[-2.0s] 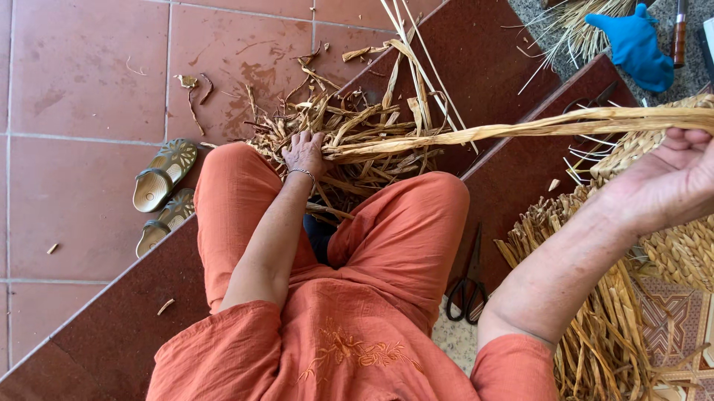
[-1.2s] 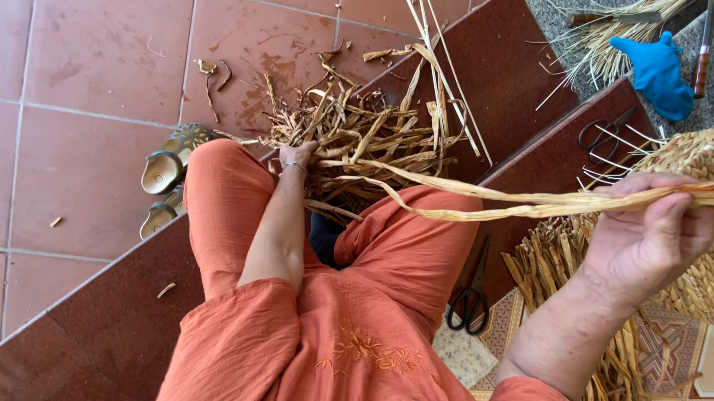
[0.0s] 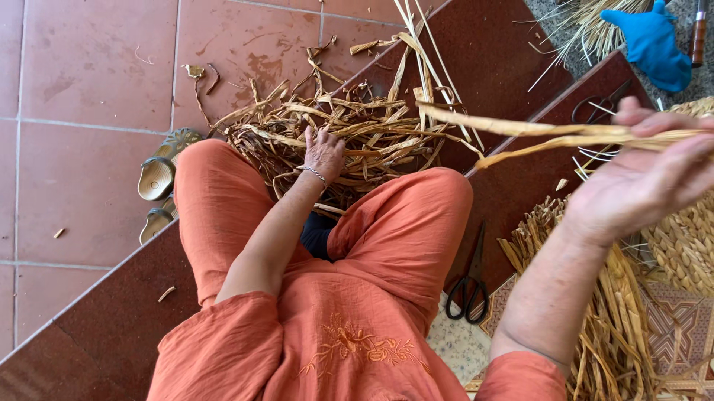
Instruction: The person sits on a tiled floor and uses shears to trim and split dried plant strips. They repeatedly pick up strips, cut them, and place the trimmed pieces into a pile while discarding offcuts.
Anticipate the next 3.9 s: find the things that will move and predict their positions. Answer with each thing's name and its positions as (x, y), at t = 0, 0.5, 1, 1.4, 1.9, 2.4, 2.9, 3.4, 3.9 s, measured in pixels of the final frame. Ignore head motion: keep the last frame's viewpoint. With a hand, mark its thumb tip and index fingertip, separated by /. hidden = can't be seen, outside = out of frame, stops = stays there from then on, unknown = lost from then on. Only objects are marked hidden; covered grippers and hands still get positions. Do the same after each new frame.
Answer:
bunch of dried plant strips: (591, 134) (450, 105) (552, 85) (679, 38) (417, 143) (374, 154) (366, 149) (367, 152) (366, 163)
large black shears: (470, 282) (470, 282) (470, 282) (470, 282) (470, 282) (470, 282) (474, 277) (475, 278) (495, 271)
left hand: (340, 156)/(340, 144) (404, 134)/(413, 128) (363, 134)/(360, 133) (311, 137)/(318, 111) (412, 167)/(424, 121) (376, 148)/(382, 137) (370, 136)/(376, 135) (373, 149)/(379, 150) (379, 155)/(382, 155)
right hand: (689, 141)/(677, 126) (461, 113)/(470, 99) (689, 64)/(684, 43) outside (449, 128)/(445, 92) (491, 213)/(497, 207) (466, 272)/(486, 268) (465, 291)/(489, 281) (484, 278)/(482, 258)

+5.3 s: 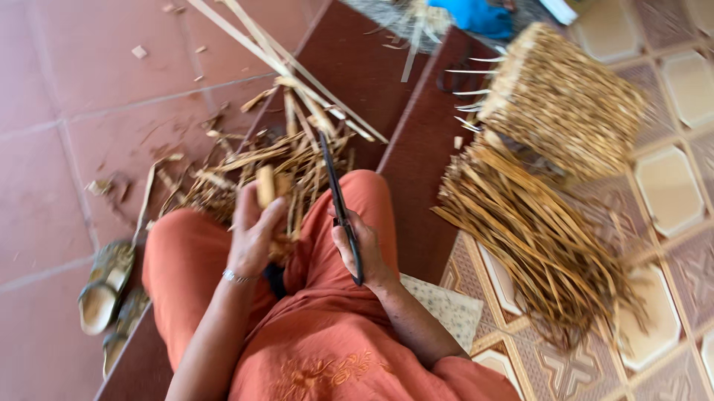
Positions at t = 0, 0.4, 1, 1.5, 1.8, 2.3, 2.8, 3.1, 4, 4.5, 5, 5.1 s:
bunch of dried plant strips: (277, 206) (255, 214) (256, 213) (315, 232) (318, 240) (200, 206) (125, 224) (146, 248) (209, 212) (196, 206) (187, 208) (185, 206)
large black shears: (341, 217) (422, 218) (410, 236) (423, 242) (423, 242) (423, 242) (423, 242) (423, 242) (423, 242) (417, 224) stops
left hand: (281, 202)/(273, 190) (256, 200)/(260, 192) (260, 198)/(264, 185) (312, 236)/(316, 221) (315, 237)/(320, 229) (124, 194)/(152, 196) outside outside (245, 202)/(242, 202) (219, 201)/(226, 199) (204, 201)/(209, 198) (198, 198)/(205, 194)
right hand: (336, 227)/(334, 213) (402, 221)/(418, 213) (399, 251)/(418, 232) (382, 223)/(372, 193) (350, 220)/(321, 185) (253, 229)/(254, 213) (279, 180)/(265, 168) (272, 177)/(265, 166) (307, 157)/(307, 146) (411, 242)/(424, 231) (417, 245)/(433, 224) (418, 244)/(435, 226)

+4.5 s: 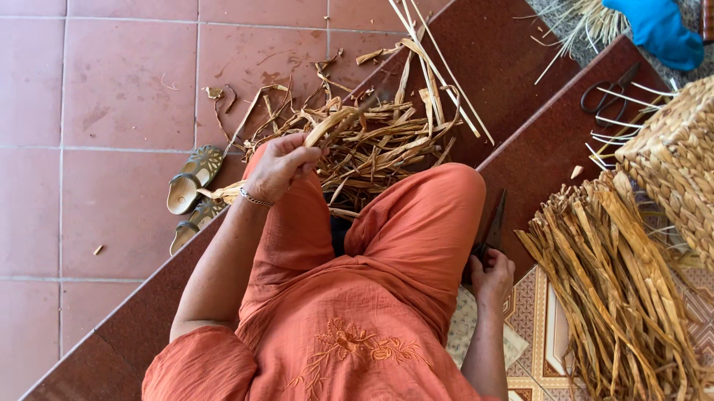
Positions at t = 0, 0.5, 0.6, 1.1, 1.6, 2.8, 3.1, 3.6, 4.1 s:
bunch of dried plant strips: (296, 150) (289, 149) (287, 147) (278, 133) (282, 149) (294, 120) (297, 122) (301, 125) (297, 117)
large black shears: (489, 245) (487, 245) (487, 245) (495, 231) (382, 194) (350, 179) (351, 165) (358, 155) (348, 173)
left hand: (318, 153)/(323, 153) (305, 149)/(310, 147) (302, 144)/(309, 143) (282, 137)/(290, 142) (281, 158)/(290, 162) (301, 127)/(310, 130) (303, 129)/(313, 134) (308, 134)/(317, 138) (302, 119)/(311, 126)
right hand: (473, 259)/(491, 254) (478, 265)/(504, 251) (479, 264)/(505, 254) (515, 258)/(466, 220) (405, 202)/(354, 195) (331, 202)/(359, 165) (327, 190)/(363, 152) (325, 177)/(365, 137) (334, 187)/(351, 177)

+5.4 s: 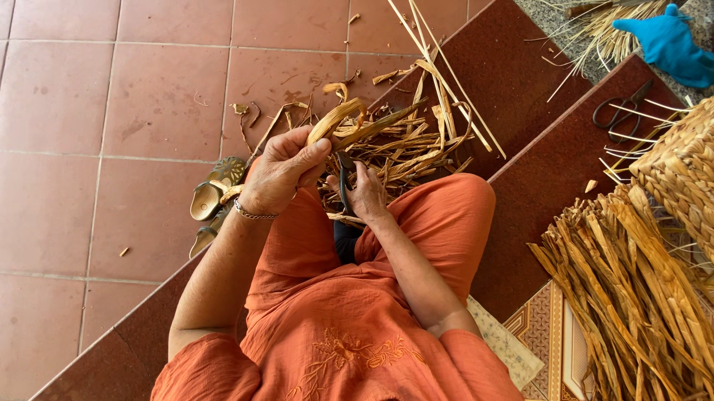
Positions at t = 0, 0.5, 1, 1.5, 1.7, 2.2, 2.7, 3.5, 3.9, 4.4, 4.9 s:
bunch of dried plant strips: (318, 136) (298, 127) (339, 134) (361, 158) (372, 176) (402, 216) (657, 388) (671, 299) (671, 299) (671, 299) hidden
large black shears: (344, 176) (359, 186) (515, 246) (487, 258) (502, 267) stops
bunch of dried plant strips: hidden hidden hidden hidden hidden hidden hidden hidden hidden (457, 146) (443, 153)
left hand: (323, 142)/(333, 147) (304, 140)/(307, 149) (329, 138)/(341, 134) (365, 163)/(374, 158) (379, 182)/(392, 173) (388, 222)/(397, 205) (539, 265)/(557, 241) (388, 149)/(388, 141) (378, 169)/(374, 154) (350, 183)/(355, 169) (377, 177)/(378, 151)
right hand: (329, 180)/(354, 163) (352, 191)/(361, 203) (497, 247)/(512, 252) (481, 266)/(501, 264) (477, 247)/(485, 241) (502, 246)/(489, 239) outside (622, 378)/(620, 386) (518, 215)/(515, 212) (456, 154)/(449, 154) (451, 148)/(445, 148)

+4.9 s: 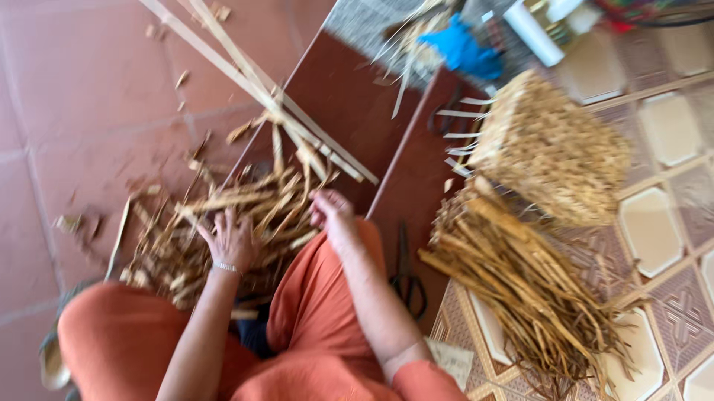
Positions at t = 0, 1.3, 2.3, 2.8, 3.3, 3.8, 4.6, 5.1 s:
bunch of dried plant strips: (312, 200) (311, 217) (322, 221) (323, 230) (334, 233) (330, 224) (327, 217) (322, 225)
left hand: (262, 241)/(251, 215) (282, 253)/(279, 256) (285, 206)/(286, 199) (305, 215)/(306, 212) (289, 195)/(293, 183) (295, 198)/(288, 193) (305, 190)/(301, 187) (307, 203)/(313, 196)
right hand: (318, 194)/(312, 195) (327, 193)/(317, 185) (335, 193)/(331, 190) (340, 201)/(333, 202) (361, 194)/(353, 194) (357, 187)/(344, 182) (346, 179)/(336, 175) (356, 181)/(346, 178)

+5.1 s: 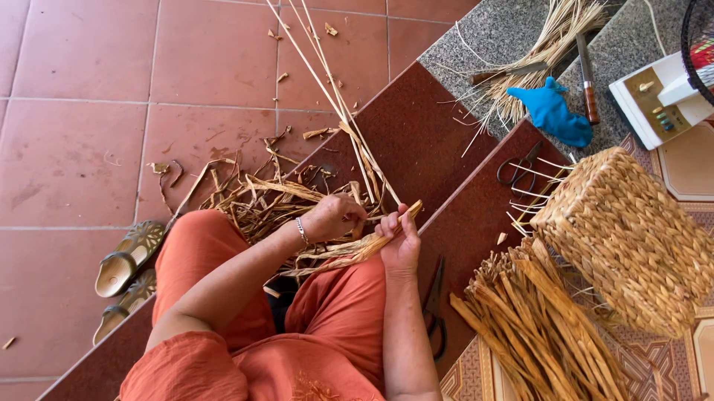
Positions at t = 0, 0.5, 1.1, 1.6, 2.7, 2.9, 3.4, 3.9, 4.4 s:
large black shears: (433, 312) (433, 312) (433, 312) hidden hidden (374, 201) (303, 251) (306, 256) (313, 255)
bunch of dried plant strips: (363, 245) (339, 248) (320, 236) (276, 214) (237, 188) (236, 186) (250, 217) (259, 226) (265, 228)
left hand: (355, 220)/(362, 215) (311, 231)/(303, 224) (315, 246)/(319, 232) (282, 214)/(288, 209) (247, 181)/(252, 179) (246, 176)/(249, 174) (261, 217)/(264, 219) (270, 225)/(272, 229) (269, 219)/(272, 219)
right hand: (408, 213)/(400, 208) (355, 219)/(349, 212) (315, 229)/(315, 216) (432, 255)/(436, 245) (325, 231)/(322, 219) (312, 228)/(307, 215) (308, 260)/(297, 240) (304, 268)/(301, 248) (313, 265)/(308, 245)

